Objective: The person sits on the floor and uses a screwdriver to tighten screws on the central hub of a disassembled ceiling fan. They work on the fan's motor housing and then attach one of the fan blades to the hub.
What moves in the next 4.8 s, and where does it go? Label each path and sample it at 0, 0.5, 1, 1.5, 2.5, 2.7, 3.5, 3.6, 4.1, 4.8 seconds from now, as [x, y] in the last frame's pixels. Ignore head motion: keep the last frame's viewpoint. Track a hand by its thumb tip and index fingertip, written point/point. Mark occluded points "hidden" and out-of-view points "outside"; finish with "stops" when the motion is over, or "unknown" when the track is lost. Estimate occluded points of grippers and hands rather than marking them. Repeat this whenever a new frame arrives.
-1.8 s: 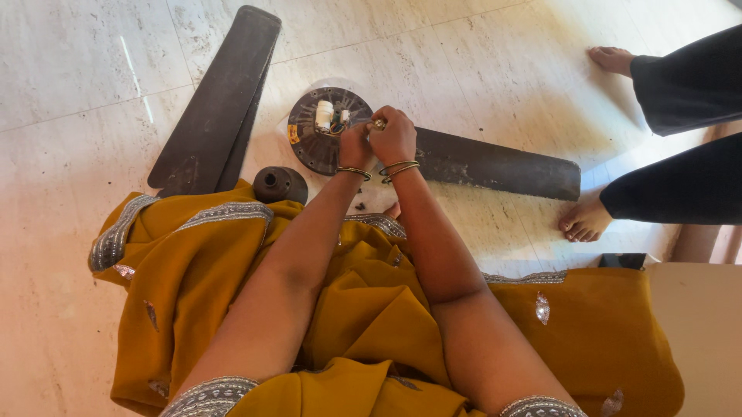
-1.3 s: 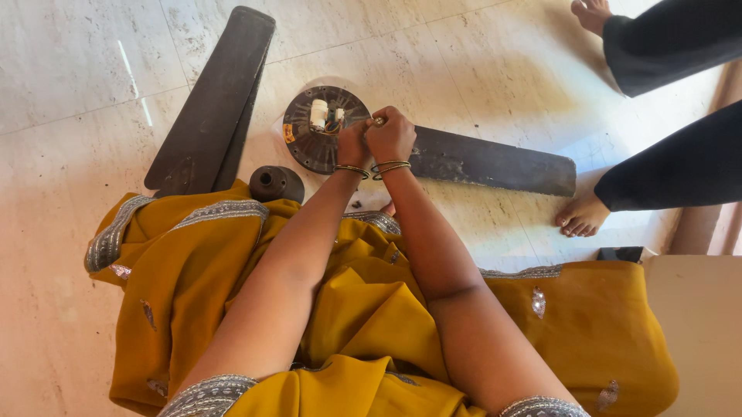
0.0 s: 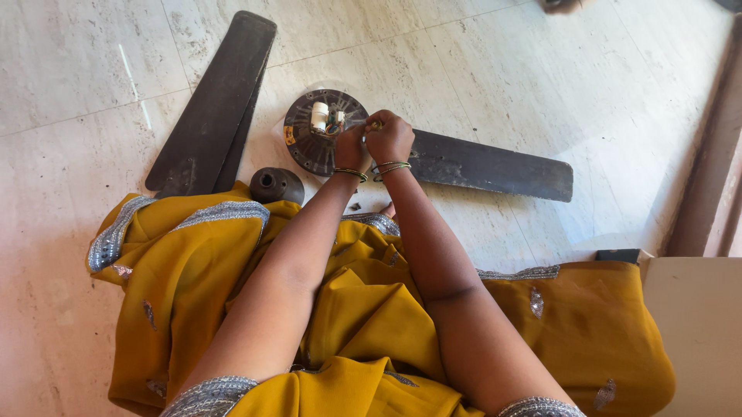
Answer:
yellow-handled screwdriver: [372, 127] [373, 128] [399, 119] [411, 128] [385, 132] [386, 132] [377, 137] stops
left hand: [370, 133]/[371, 126] [368, 138]/[371, 124] [335, 144]/[337, 136] [332, 183]/[333, 168] [341, 207]/[339, 167] stops
right hand: [372, 128]/[370, 121] [371, 129]/[373, 122] [421, 107]/[422, 97] [426, 104]/[431, 100] [396, 121]/[396, 117] [396, 122]/[395, 117] [385, 131]/[377, 127] [384, 131]/[375, 127] [388, 130]/[384, 123] [387, 133]/[385, 125]

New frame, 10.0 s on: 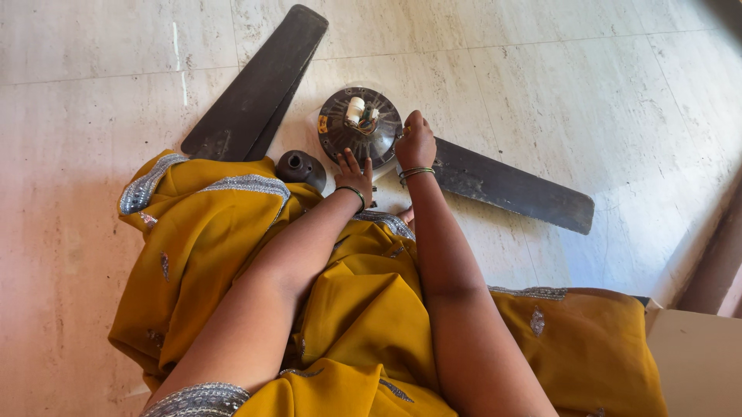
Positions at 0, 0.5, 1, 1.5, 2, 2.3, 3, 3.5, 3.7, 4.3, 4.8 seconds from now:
yellow-handled screwdriver: [405, 132] [403, 132] [400, 132] [401, 132] [410, 133] [407, 134] [407, 134] [406, 136] [406, 138] [404, 138] [417, 171]
left hand: [364, 193]/[367, 156] [370, 196]/[367, 155] [372, 197]/[368, 155] [369, 196]/[367, 157] [365, 194]/[367, 158] [365, 192]/[367, 157] [366, 196]/[368, 157] [366, 196]/[369, 159] [366, 196]/[369, 160] [365, 173]/[359, 150] [354, 162]/[336, 135]
right hand: [408, 130]/[410, 125] [408, 131]/[409, 125] [406, 130]/[408, 125] [406, 130]/[408, 126] [415, 132]/[417, 127] [412, 132]/[413, 127] [412, 133]/[413, 126] [412, 134]/[413, 130] [411, 135]/[412, 130] [412, 134]/[412, 130] [424, 143]/[424, 137]

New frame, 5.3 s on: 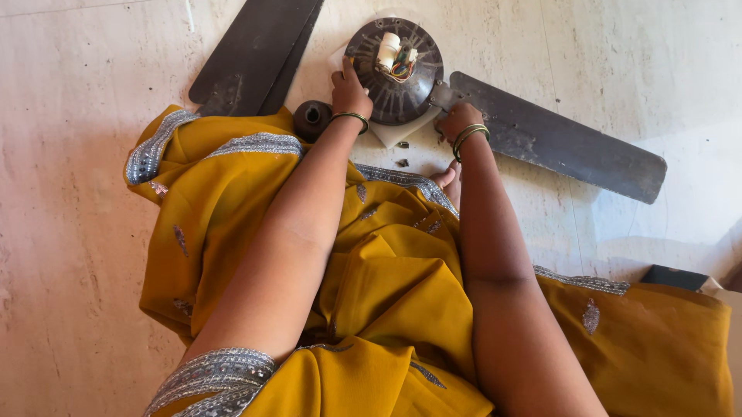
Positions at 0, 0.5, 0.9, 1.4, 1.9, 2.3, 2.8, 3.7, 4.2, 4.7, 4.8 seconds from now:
round fan motor hub with one blade: [393, 71] [393, 74] [393, 73] [389, 80] [391, 80] [392, 80] [389, 87] stops
left hand: [364, 91]/[342, 57] [364, 97]/[337, 63] [365, 97]/[337, 67] [374, 114]/[343, 96] [353, 88]/[342, 78] [356, 85]/[342, 75] [361, 112]/[344, 106] [349, 97]/[342, 93] stops
right hand: [435, 122]/[443, 130] [440, 129]/[442, 126] [441, 127]/[443, 120] [448, 115]/[458, 108] [432, 107]/[446, 101] [423, 111]/[439, 102] [430, 105]/[438, 97] [424, 116]/[441, 104] stops

